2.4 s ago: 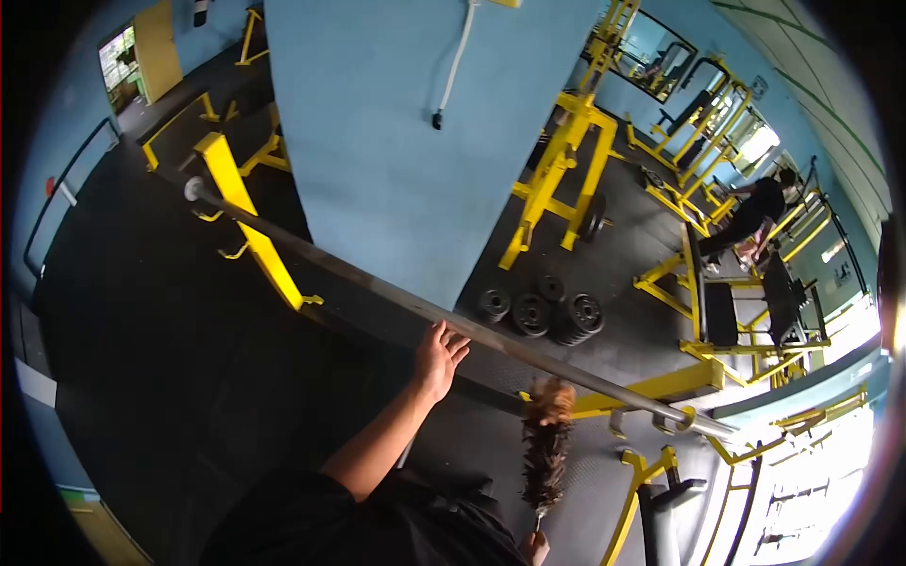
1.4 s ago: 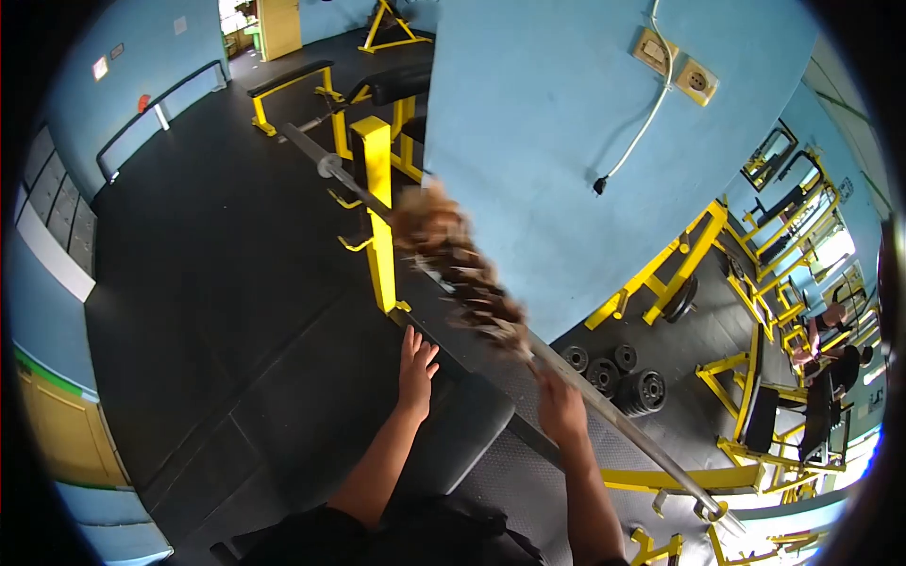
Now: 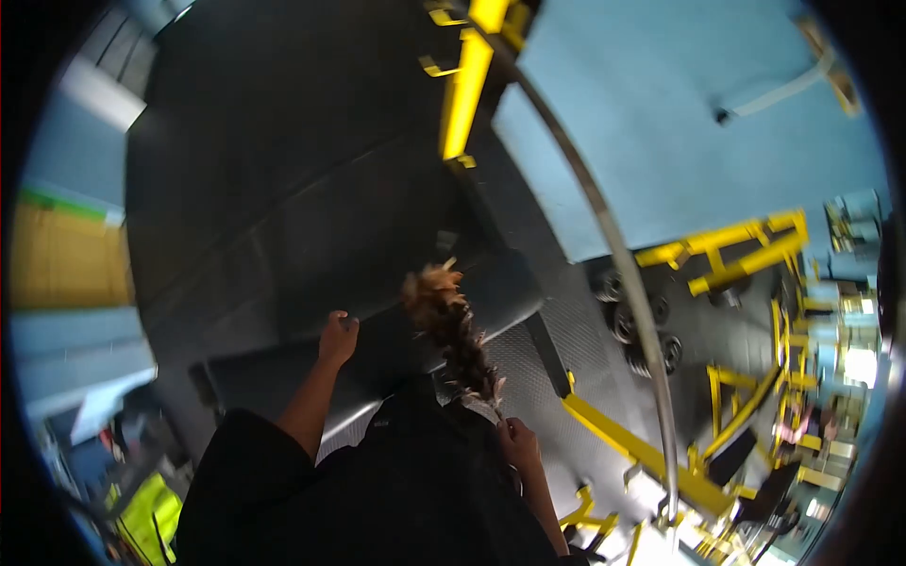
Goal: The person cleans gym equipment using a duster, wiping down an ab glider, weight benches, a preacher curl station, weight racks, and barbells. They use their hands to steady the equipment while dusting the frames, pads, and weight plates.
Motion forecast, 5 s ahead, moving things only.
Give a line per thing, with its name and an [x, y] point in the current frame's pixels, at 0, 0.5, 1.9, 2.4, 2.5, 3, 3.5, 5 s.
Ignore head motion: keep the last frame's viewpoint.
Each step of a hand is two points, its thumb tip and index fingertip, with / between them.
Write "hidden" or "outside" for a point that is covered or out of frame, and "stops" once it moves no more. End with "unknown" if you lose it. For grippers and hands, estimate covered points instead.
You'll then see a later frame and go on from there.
brown feather duster: [456, 335] [327, 355] [329, 398] [564, 315] [558, 306] [346, 367] [249, 448] [203, 393]
left hand: [356, 322]/[343, 315] [336, 438]/[297, 410] [344, 432]/[293, 414] [343, 432]/[294, 413] [343, 431]/[293, 413] [332, 426]/[299, 413] [242, 467]/[228, 466] [254, 445]/[242, 442]
right hand: [503, 424]/[505, 426] [396, 414]/[394, 409] [408, 411]/[410, 411] [547, 350]/[547, 356] [532, 351]/[532, 355] [366, 441]/[367, 439] [311, 452]/[310, 447] [220, 406]/[229, 404]

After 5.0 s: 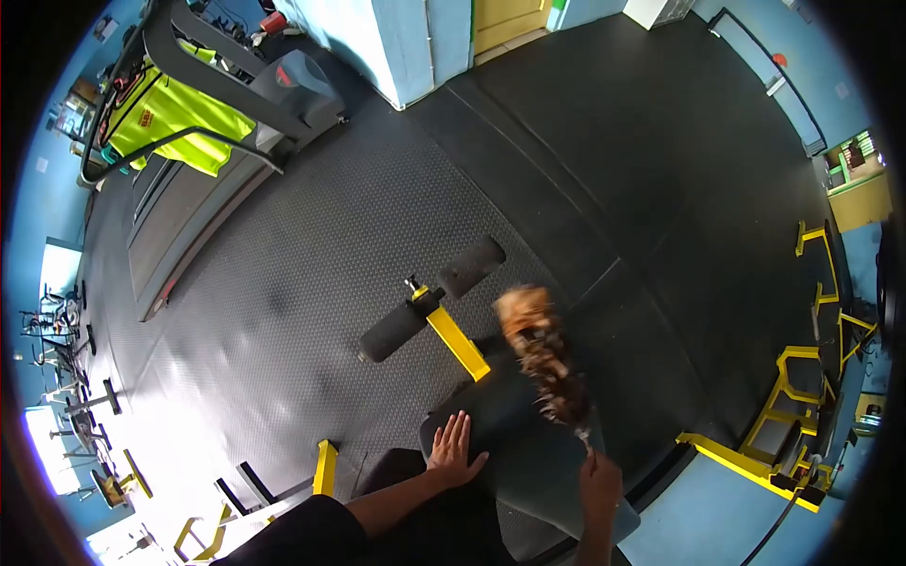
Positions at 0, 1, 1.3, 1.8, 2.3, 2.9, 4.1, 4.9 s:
brown feather duster: [548, 368] [438, 346] [468, 388] [344, 376] [337, 390] [532, 268] [678, 360] [764, 491]
left hand: [486, 455]/[466, 418] [383, 292]/[389, 268] [373, 297]/[383, 278] [311, 203]/[320, 197] [406, 75]/[402, 76] [488, 98]/[496, 102] [751, 222]/[747, 219] [823, 454]/[828, 465]
right hand: [587, 457]/[586, 462] [380, 395]/[378, 403] [394, 419]/[390, 424] [288, 386]/[289, 390] [281, 362]/[279, 369] [448, 263]/[431, 270] [668, 316]/[653, 317] [761, 460]/[756, 461]

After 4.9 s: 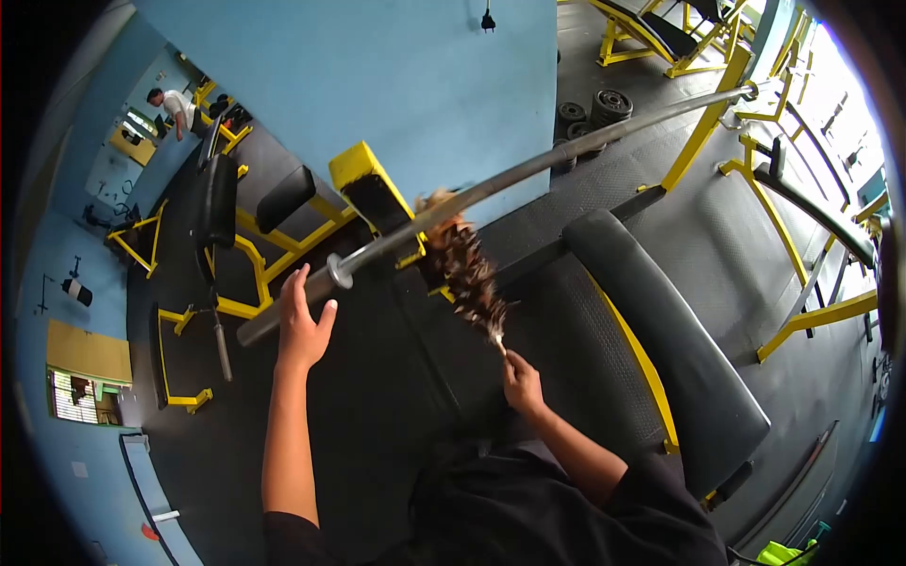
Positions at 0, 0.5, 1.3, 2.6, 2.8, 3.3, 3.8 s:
brown feather duster: [464, 269] [484, 317] [387, 262] [385, 248] [325, 265] [313, 302] [322, 366]
left hand: [332, 302]/[309, 265] [361, 293]/[340, 247] [352, 299]/[339, 242] [303, 311]/[298, 283] [281, 322]/[277, 301] [231, 314]/[241, 310] [206, 328]/[210, 315]
right hand: [506, 361]/[505, 355] [498, 362]/[498, 361] [452, 360]/[454, 350] [413, 378]/[416, 365] [367, 390]/[367, 381] [375, 391]/[373, 378] [396, 424]/[393, 410]

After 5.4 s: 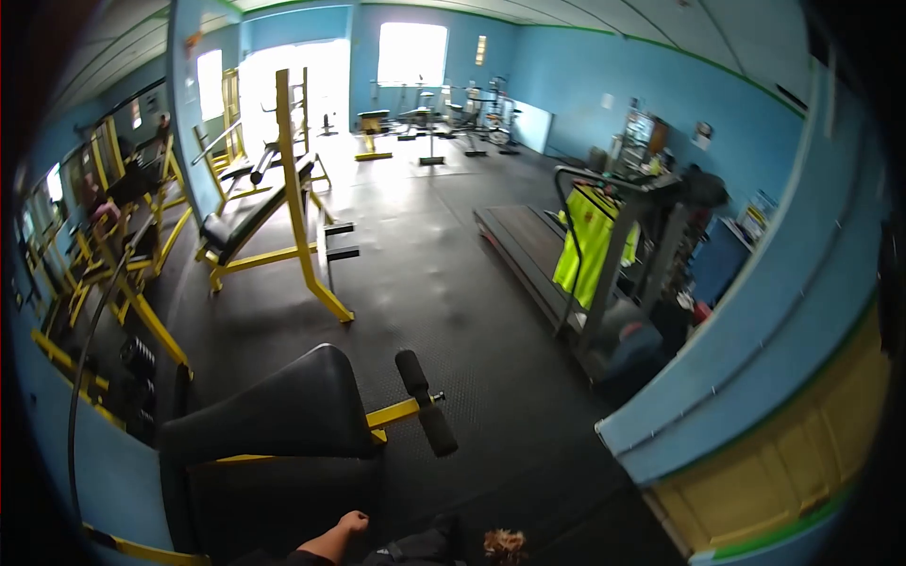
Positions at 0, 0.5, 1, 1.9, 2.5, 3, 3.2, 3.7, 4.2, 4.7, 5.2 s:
brown feather duster: hidden hidden [517, 318] [300, 174] [303, 223] [286, 111] [294, 66] [305, 222] [325, 271] [362, 305] [325, 256]

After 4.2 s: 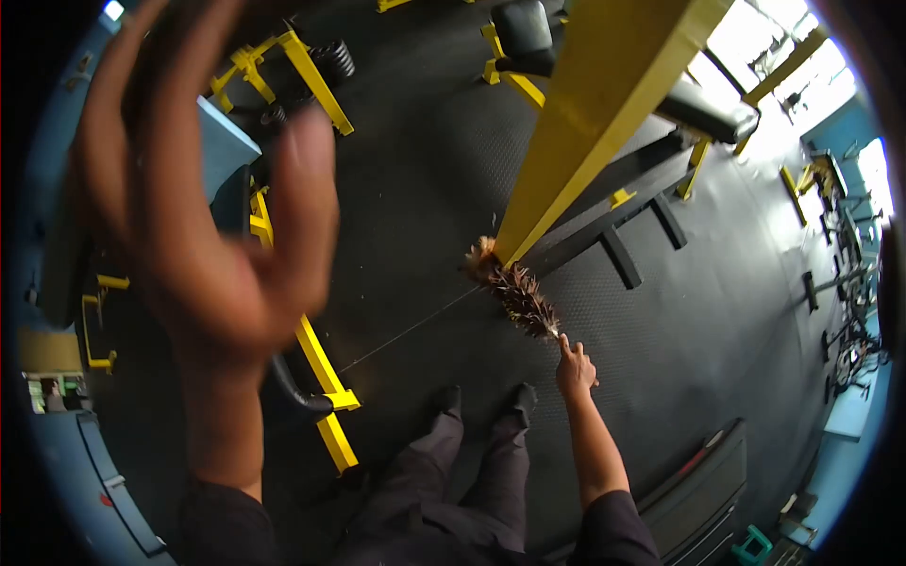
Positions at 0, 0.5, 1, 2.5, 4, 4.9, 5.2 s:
brown feather duster: [517, 293] [522, 343] [512, 308] [721, 69] [544, 345] [573, 315] [570, 289]
left hand: [325, 130]/[276, 25] [446, 396]/[450, 360] [515, 299]/[509, 227] unknown
right hand: [569, 357]/[566, 336] [528, 359]/[532, 363] [465, 363]/[461, 366] [711, 336]/[699, 286] [565, 388]/[561, 401] [589, 363]/[583, 371] [601, 346]/[597, 348]

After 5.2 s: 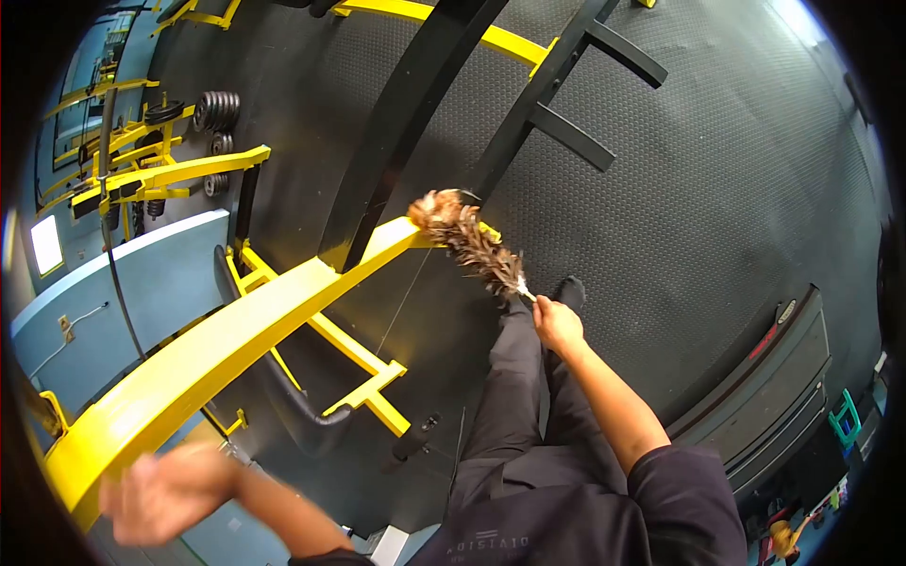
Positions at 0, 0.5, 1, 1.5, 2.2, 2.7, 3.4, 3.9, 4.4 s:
brown feather duster: [474, 248] [534, 136] [483, 236] [545, 187] [539, 103] outside [719, 114] [634, 123] [642, 57]
left hand: [145, 471]/[135, 469] [438, 115]/[394, 62] [424, 120]/[385, 71] unknown
right hand: [536, 307]/[539, 305] [607, 191]/[593, 171] [548, 283]/[532, 260] [605, 274]/[599, 243] [639, 180]/[619, 155] [699, 50]/[688, 34] [748, 186]/[746, 172] [690, 179]/[683, 180] [715, 102]/[702, 92]

